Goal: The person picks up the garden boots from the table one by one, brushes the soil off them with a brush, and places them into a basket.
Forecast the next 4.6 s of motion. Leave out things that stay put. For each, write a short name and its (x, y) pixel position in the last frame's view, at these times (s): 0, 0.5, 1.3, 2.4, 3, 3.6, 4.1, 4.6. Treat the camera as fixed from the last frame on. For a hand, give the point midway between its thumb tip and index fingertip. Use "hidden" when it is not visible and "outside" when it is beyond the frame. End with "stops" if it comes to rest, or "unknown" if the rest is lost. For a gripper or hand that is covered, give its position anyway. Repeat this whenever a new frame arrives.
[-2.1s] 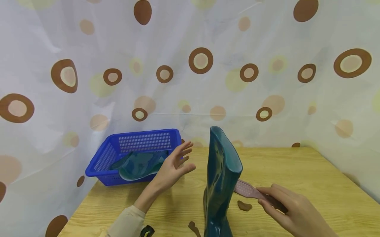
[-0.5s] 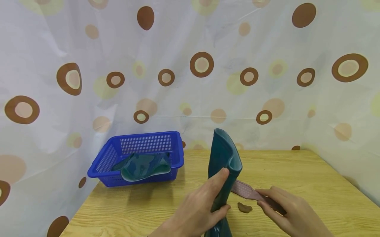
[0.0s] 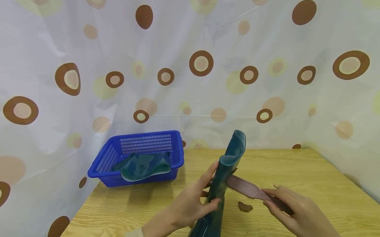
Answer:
teal rubber boot with yellow sole: (219, 194) (222, 193) (213, 185) (212, 184) stops
pink scrub brush: (256, 193) (264, 198) (254, 185) (238, 160) (237, 168) (237, 162) (236, 168) (238, 176)
left hand: (222, 178) (213, 168) (197, 155) stops
right hand: (264, 197) (269, 200) (263, 190) (245, 165) (246, 172) (246, 167) (245, 172) (247, 179)

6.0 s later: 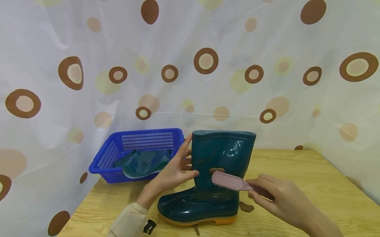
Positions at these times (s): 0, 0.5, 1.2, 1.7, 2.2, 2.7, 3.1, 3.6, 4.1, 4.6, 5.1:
teal rubber boot with yellow sole: (215, 181) (215, 182) (216, 181) (218, 179) (228, 159) (236, 132) (226, 107) (184, 106) (158, 120) (157, 119) (156, 130)
pink scrub brush: (241, 185) (244, 173) (242, 200) (259, 222) (275, 218) (282, 220) (288, 223) (288, 222) (286, 224) (287, 225) (289, 227)
left hand: (200, 152) (199, 152) (200, 151) (202, 150) (210, 132) (217, 110) (206, 88) (172, 88) (148, 105) (146, 108) (148, 119)
right hand: (250, 187) (253, 178) (252, 203) (267, 218) (283, 217) (290, 218) (295, 221) (295, 220) (293, 221) (295, 223) (296, 224)

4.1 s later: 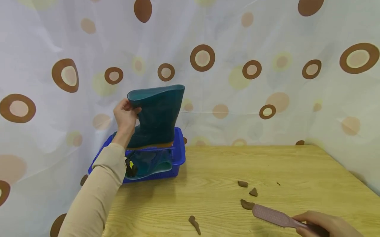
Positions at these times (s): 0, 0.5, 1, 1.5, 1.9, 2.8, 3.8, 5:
teal rubber boot with yellow sole: (155, 120) (154, 119) (154, 130) (154, 134) (152, 142) (151, 150) (152, 147) (149, 148)
pink scrub brush: (287, 221) (287, 223) (290, 224) (292, 224) (297, 218) (299, 186) (297, 178) (295, 187)
left hand: (145, 105) (143, 108) (146, 120) (152, 122) (150, 140) (153, 158) (168, 164) (160, 167)
right hand: (294, 219) (295, 221) (296, 221) (300, 222) (302, 216) (307, 191) (298, 178) (298, 185)

